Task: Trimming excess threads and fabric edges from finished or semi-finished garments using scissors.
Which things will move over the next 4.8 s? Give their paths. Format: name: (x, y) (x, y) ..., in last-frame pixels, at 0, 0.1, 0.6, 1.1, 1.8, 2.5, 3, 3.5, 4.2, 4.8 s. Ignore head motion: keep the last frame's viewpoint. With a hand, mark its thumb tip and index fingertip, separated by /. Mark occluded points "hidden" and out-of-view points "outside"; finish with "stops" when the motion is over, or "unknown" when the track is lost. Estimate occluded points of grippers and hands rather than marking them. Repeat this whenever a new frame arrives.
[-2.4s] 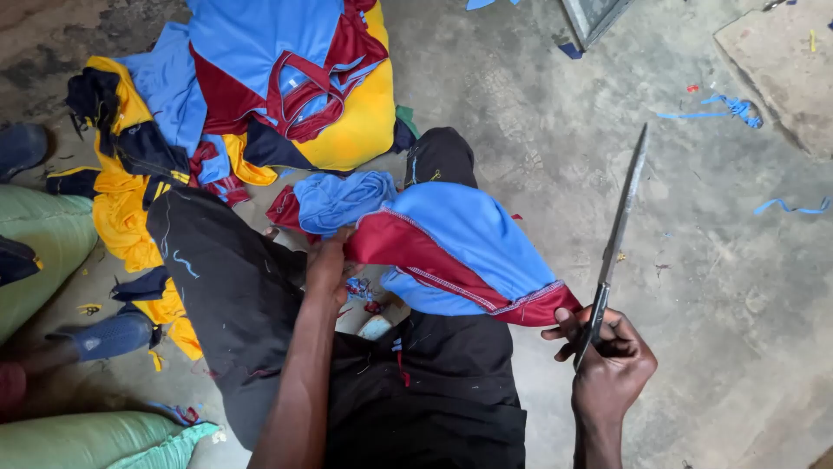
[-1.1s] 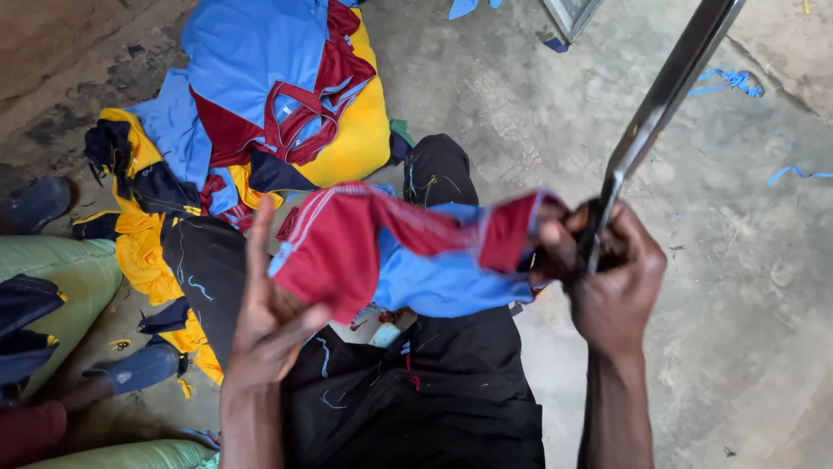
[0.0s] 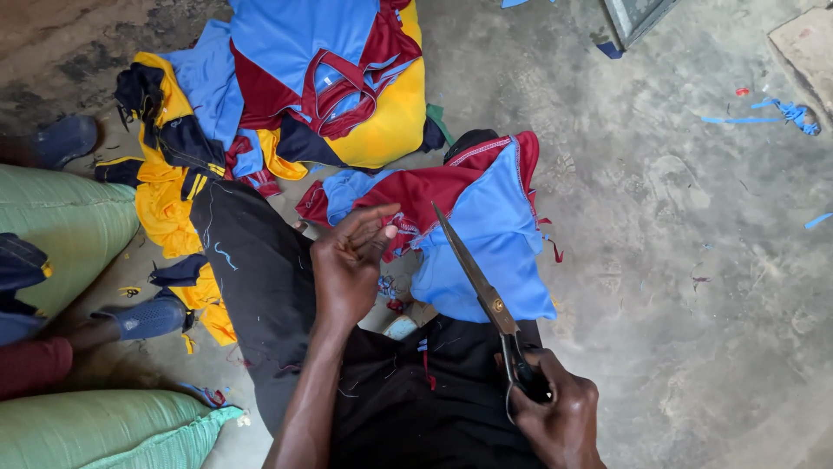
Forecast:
large black-handled tailor scissors: (496, 305) (496, 305) (492, 316) (489, 312) (492, 313) (498, 309) (513, 310) (486, 330) (515, 317) (508, 311)
light blue and maroon jersey: (449, 228) (449, 227) (453, 226) (460, 226) (460, 225) (462, 223) (457, 225) (458, 223) (472, 225) (478, 222)
left hand: (394, 233)/(393, 209) (390, 229)/(392, 213) (401, 222)/(399, 227) (414, 225)/(410, 233) (416, 229)/(413, 242) (424, 243)/(411, 261) (394, 237)/(398, 197) (408, 246)/(394, 191) (472, 231)/(460, 155) (477, 244)/(456, 157)
right hand: (522, 383)/(513, 360) (528, 386)/(527, 365) (523, 361)/(542, 385) (509, 384)/(528, 362) (496, 364)/(528, 376) (524, 381)/(532, 367) (489, 382)/(538, 388) (482, 390)/(526, 397) (493, 380)/(542, 396) (487, 374)/(538, 388)

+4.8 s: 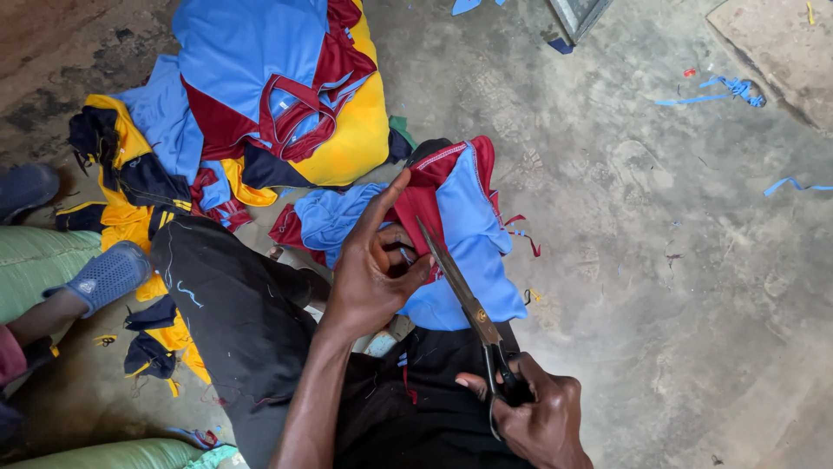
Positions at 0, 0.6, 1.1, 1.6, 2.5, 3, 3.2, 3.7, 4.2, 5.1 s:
light blue and maroon jersey: (432, 234) (452, 235) (457, 236) (458, 238) (450, 237) (447, 238) (444, 236) (445, 236) stops
left hand: (435, 256)/(402, 173) (427, 249)/(420, 197) (433, 258)/(398, 178) (437, 262)/(422, 209) (440, 284)/(391, 188) (391, 248)/(381, 205) (397, 255)/(375, 201) (415, 265)/(379, 195) (439, 286)/(394, 196) (442, 285)/(390, 193)
right hand: (465, 382)/(516, 389) (471, 382)/(516, 395) (469, 382)/(518, 393) (470, 379)/(516, 386) (454, 395)/(509, 392) (464, 386)/(515, 399) (461, 386)/(514, 394) (469, 385)/(514, 394) (460, 380)/(508, 393) (461, 385)/(515, 393)

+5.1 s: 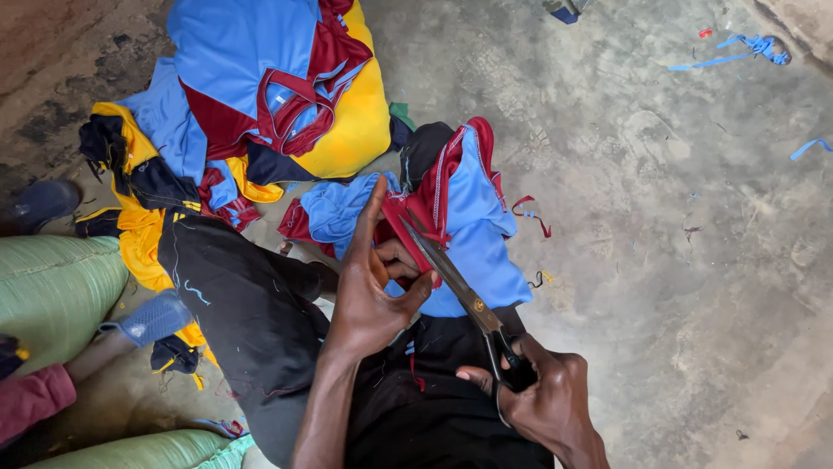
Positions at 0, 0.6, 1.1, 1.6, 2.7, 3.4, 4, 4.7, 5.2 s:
large black-handled tailor scissors: (476, 305) (482, 303) (514, 298) (477, 332) (494, 320) (489, 319) (501, 305) (494, 320) (490, 315)
left hand: (438, 271)/(379, 180) (428, 280)/(379, 184) (436, 280)/(400, 203) (369, 234)/(366, 217) (382, 235)/(383, 227) (382, 234)/(376, 228) (383, 241)/(382, 223) (383, 243)/(389, 238) (388, 249)/(387, 244)
right hand: (465, 370)/(520, 377) (482, 359)/(527, 367) (489, 337)/(520, 371) (488, 400)/(522, 404) (543, 391)/(542, 365) (522, 368)/(534, 378) (527, 377)/(533, 357) (538, 381)/(539, 365) (540, 386)/(537, 364)

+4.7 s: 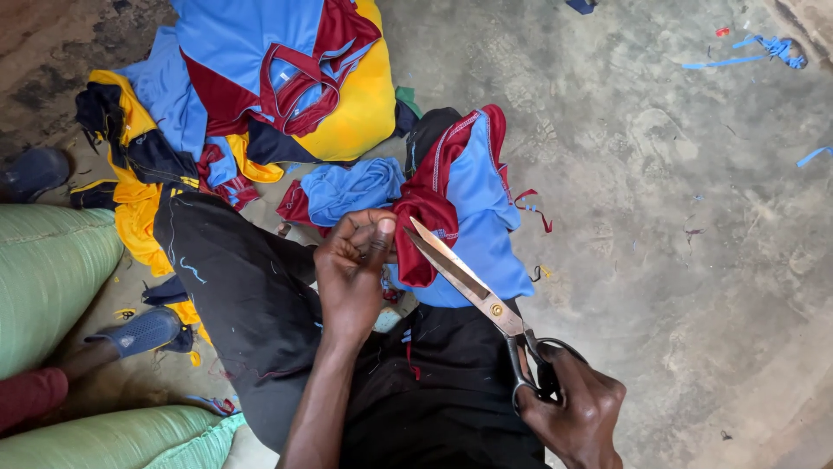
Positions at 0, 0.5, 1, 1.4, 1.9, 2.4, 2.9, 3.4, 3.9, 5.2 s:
large black-handled tailor scissors: (496, 310) (492, 305) (516, 349) (564, 335) (583, 309) (594, 316) (576, 315) (605, 323) (584, 308) (463, 275)
light blue and maroon jersey: (448, 212) (450, 211) (464, 209) (443, 214) (424, 210) (423, 213) (418, 213) (562, 216) (472, 222) (420, 214)
left hand: (389, 226)/(394, 221) (393, 232)/(392, 227) (458, 168)/(468, 155) (503, 176)/(504, 194) (508, 221)/(526, 203) (517, 221)/(520, 209) (526, 214)/(520, 175) (724, 123)/(717, 135) (408, 199)/(368, 181) (384, 184)/(389, 180)
right hand: (537, 373)/(539, 357) (539, 378)/(537, 356) (552, 407)/(545, 392) (575, 401)/(582, 406) (564, 359)/(576, 371) (574, 364)/(587, 383) (556, 362)/(575, 383) (575, 369)/(585, 384) (569, 363)/(573, 371) (460, 352)/(495, 375)

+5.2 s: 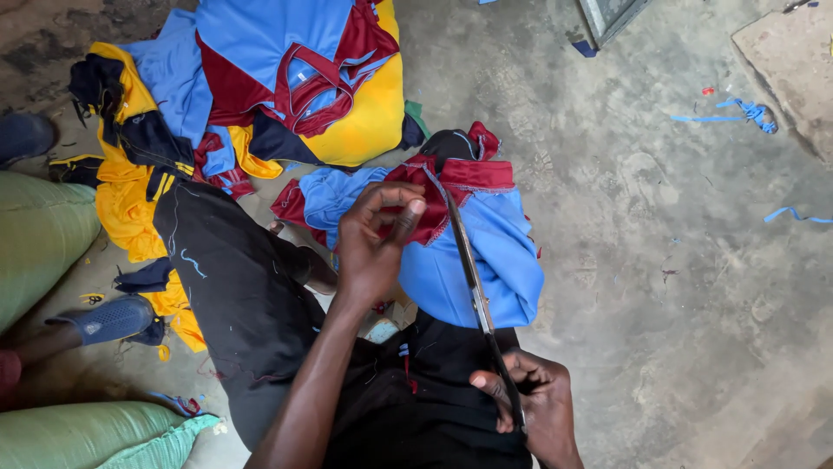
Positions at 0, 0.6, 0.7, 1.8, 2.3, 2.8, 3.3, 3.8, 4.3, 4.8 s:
large black-handled tailor scissors: (479, 300) (575, 229) (623, 217) (509, 323) (488, 330) (498, 327) (490, 321) (494, 323) (485, 329) (464, 301)
light blue and maroon jersey: (449, 237) (454, 232) (463, 221) (452, 242) (453, 245) (448, 243) (464, 235) (479, 235) (479, 238) (466, 231)
left hand: (418, 204)/(422, 200) (406, 126)/(393, 132) (389, 91)/(379, 104) (391, 260)/(392, 245) (397, 269)/(399, 264) (384, 256)/(381, 231) (444, 247)/(429, 180) (457, 251)/(442, 176) (447, 254)/(429, 177) (432, 229)/(413, 139)
right hand: (471, 376)/(504, 402) (547, 293)/(548, 292) (574, 280)/(584, 269) (494, 388)/(533, 386) (526, 398)/(534, 375) (478, 396)/(524, 401) (469, 388)/(520, 398) (478, 387)/(529, 403) (463, 395)/(526, 415) (441, 361)/(492, 383)

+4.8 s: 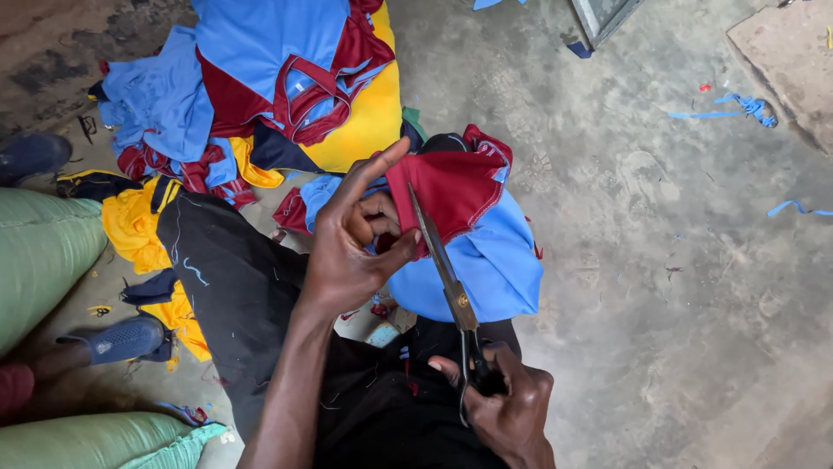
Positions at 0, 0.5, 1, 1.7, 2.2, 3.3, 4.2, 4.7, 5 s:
large black-handled tailor scissors: (459, 301) (461, 297) (463, 301) (466, 297) (472, 304) (475, 307) (478, 301) (467, 310) (479, 303)
left hand: (423, 230)/(400, 142) (428, 242)/(407, 158) (420, 232)/(391, 157) (440, 258)/(404, 165) (429, 237)/(410, 169) (426, 225)/(420, 173) (452, 246)/(429, 174) (413, 223)/(378, 149) (450, 249)/(411, 165)
right hand: (438, 362)/(490, 382) (443, 358)/(491, 381) (442, 366)/(495, 374) (448, 364)/(500, 374) (451, 367)/(506, 378) (457, 368)/(508, 386) (462, 361)/(512, 385) (439, 377)/(492, 378) (451, 369)/(502, 378)

